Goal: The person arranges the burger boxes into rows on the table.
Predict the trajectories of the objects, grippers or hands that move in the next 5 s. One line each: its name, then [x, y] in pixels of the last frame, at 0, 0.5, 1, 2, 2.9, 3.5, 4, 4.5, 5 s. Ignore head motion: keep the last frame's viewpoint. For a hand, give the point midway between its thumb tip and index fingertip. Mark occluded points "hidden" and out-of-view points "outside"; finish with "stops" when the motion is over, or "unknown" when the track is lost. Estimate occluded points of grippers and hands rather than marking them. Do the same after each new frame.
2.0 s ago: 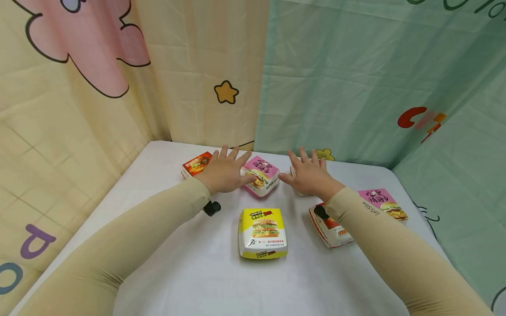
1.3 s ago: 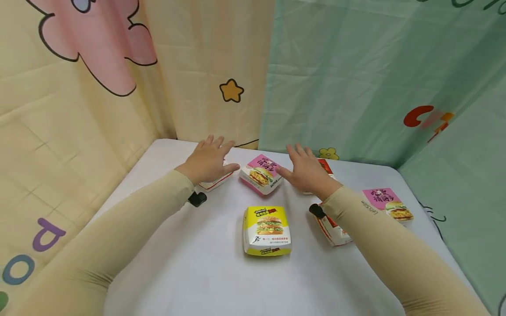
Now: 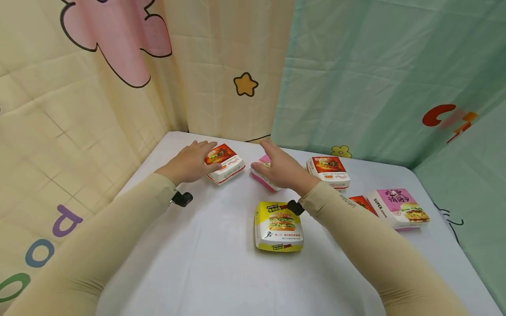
red and white burger box: [224, 164] [224, 164] [222, 163] [214, 170] [212, 190] [212, 194] stops
left hand: [216, 155] [214, 157] [214, 158] [208, 164] [208, 182] [208, 186] stops
right hand: [254, 153] [240, 156] [231, 157] [224, 170] [225, 185] [225, 189] stops

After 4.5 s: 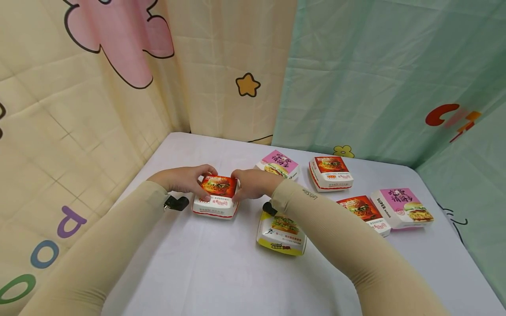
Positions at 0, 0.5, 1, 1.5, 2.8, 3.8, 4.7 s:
left hand: [211, 189] [212, 189] [217, 169] [239, 162] [275, 204] [267, 160] [268, 159]
right hand: [229, 190] [229, 189] [246, 170] [271, 169] [295, 209] [295, 174] [287, 171]

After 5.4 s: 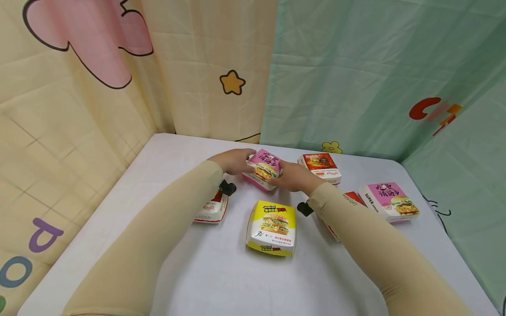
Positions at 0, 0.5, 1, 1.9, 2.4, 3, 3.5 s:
pink burger box: [263, 169] [261, 169] [256, 168] [250, 165] [251, 163] [244, 156] [237, 149]
left hand: [254, 163] [251, 164] [246, 163] [240, 161] [241, 160] [234, 149] [225, 143]
right hand: [273, 173] [270, 172] [265, 171] [259, 169] [257, 166] [249, 157] [245, 149]

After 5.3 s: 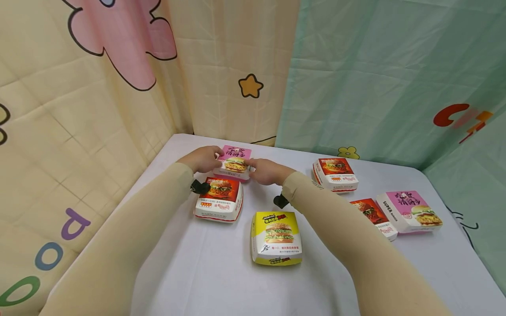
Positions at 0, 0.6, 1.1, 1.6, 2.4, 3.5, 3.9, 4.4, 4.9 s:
left hand: [220, 161] [220, 160] [219, 160] [218, 160] [218, 161] [217, 150] [247, 154] [270, 219] [269, 228]
right hand: [243, 169] [243, 169] [243, 169] [241, 169] [241, 169] [248, 163] [260, 174] [281, 217] [281, 233]

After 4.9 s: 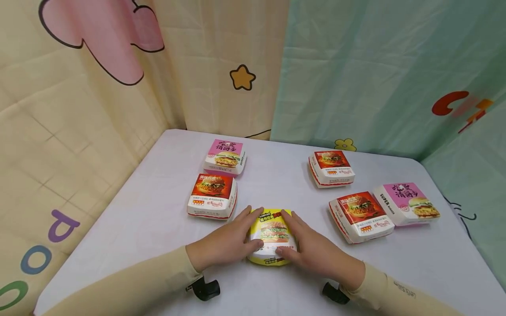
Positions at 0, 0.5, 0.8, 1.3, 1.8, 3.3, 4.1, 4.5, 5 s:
yellow burger box: [270, 235] [274, 225] [274, 221] [277, 205] [279, 192] [272, 167] [269, 164] stops
left hand: [263, 226] [265, 217] [267, 215] [271, 199] [271, 187] [262, 163] [259, 160] stops
right hand: [275, 231] [276, 226] [276, 222] [280, 209] [283, 193] [277, 166] [275, 164] unknown

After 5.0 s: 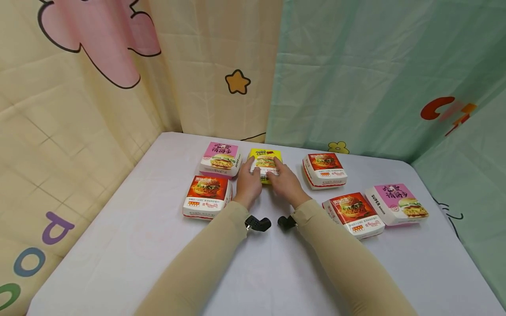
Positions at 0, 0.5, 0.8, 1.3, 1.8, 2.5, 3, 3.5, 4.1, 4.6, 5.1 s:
red and white burger box: [353, 215] [353, 215] [353, 215] [353, 215] [353, 215] [353, 215] [350, 216] [339, 219] [338, 219] [335, 218] [330, 216]
left hand: [254, 161] [254, 161] [254, 161] [255, 159] [262, 150] [311, 170] [329, 192] [335, 204] [334, 209] [331, 208] [326, 206]
right hand: [269, 165] [270, 164] [271, 164] [273, 163] [279, 158] [338, 168] [350, 204] [334, 217] [334, 217] [337, 218] [332, 219]

